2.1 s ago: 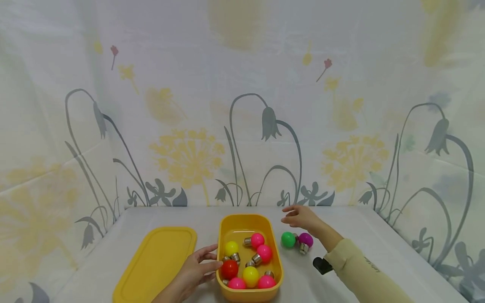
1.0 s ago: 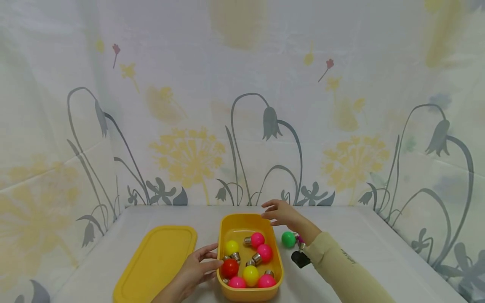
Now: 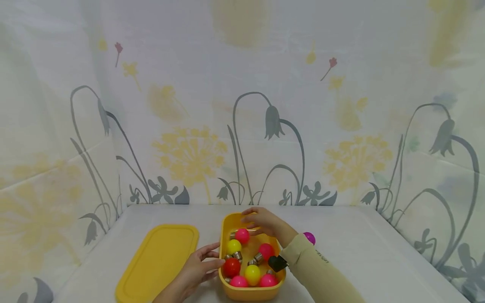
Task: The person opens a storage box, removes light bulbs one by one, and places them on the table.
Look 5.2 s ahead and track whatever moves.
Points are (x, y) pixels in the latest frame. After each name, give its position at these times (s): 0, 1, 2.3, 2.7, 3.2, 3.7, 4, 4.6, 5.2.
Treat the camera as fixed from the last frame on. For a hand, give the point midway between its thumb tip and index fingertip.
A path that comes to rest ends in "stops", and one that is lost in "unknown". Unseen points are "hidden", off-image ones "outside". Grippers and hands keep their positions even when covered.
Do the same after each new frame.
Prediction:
pink light bulb: (242, 236) (242, 236) (233, 234) (233, 230) (237, 226) (241, 227) (247, 230) (260, 234) (273, 242)
right hand: (244, 218) (246, 227) (238, 232) (238, 229) (239, 225) (242, 227) (245, 229) (260, 233) (273, 242)

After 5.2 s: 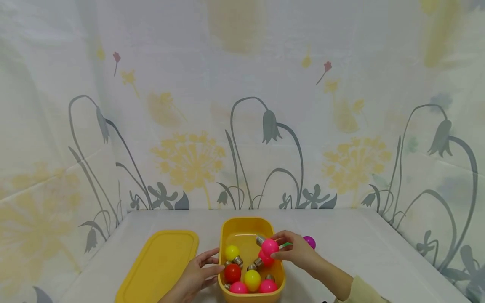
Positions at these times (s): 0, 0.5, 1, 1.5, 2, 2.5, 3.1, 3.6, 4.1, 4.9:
pink light bulb: (269, 247) (280, 249) (297, 246) (312, 244) (324, 244) (323, 248) (320, 251) stops
right hand: (272, 246) (283, 249) (300, 245) (315, 244) (328, 244) (327, 248) (324, 248) (329, 242) (324, 237) (308, 226)

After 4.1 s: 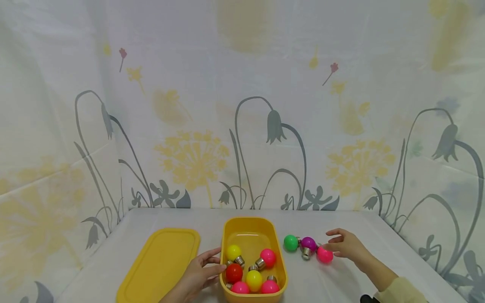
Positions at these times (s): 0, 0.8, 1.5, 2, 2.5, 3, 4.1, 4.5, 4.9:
right hand: (326, 239) (311, 228) (296, 224) (280, 219) (264, 211) (248, 216) (235, 248) (235, 251) (234, 244)

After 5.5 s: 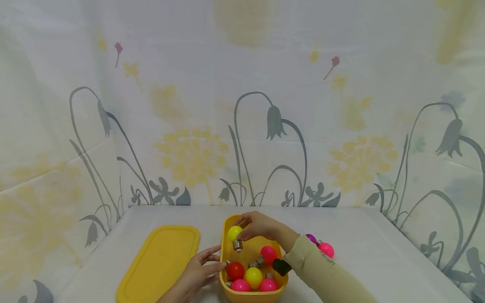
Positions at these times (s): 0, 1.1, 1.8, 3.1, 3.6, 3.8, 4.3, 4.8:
yellow light bulb: (236, 236) (256, 230) (276, 234) (318, 236) (332, 238) (335, 237) (340, 236) (339, 239)
right hand: (238, 232) (259, 227) (278, 229) (321, 231) (335, 233) (339, 233) (344, 232) (343, 235)

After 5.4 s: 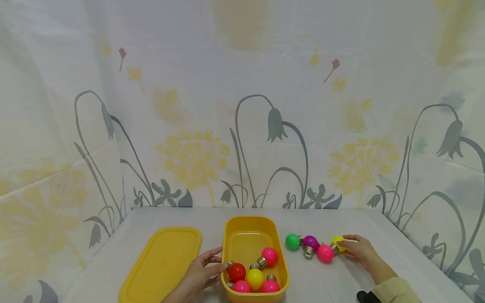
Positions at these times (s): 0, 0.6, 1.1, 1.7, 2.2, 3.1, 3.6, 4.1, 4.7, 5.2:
pink light bulb: (268, 257) (268, 257) (268, 257) (268, 257) (268, 257) (268, 257) (268, 257) (268, 257) (234, 250) (232, 249)
right hand: (342, 238) (341, 229) (330, 222) (311, 216) (294, 214) (263, 211) (252, 225) (243, 238) (239, 248) (235, 246)

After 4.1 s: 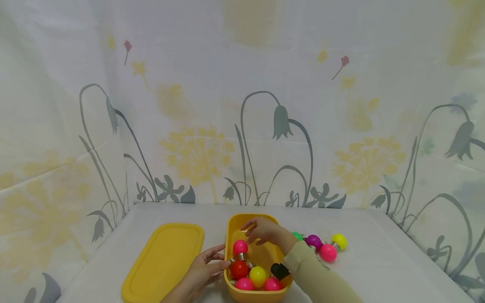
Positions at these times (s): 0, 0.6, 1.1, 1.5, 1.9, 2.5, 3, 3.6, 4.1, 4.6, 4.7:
pink light bulb: (240, 248) (238, 248) (236, 247) (236, 240) (242, 236) (267, 241) (283, 249) (296, 249) (294, 253) stops
right hand: (246, 235) (242, 246) (238, 244) (239, 236) (244, 231) (269, 235) (285, 242) (297, 241) (295, 248) stops

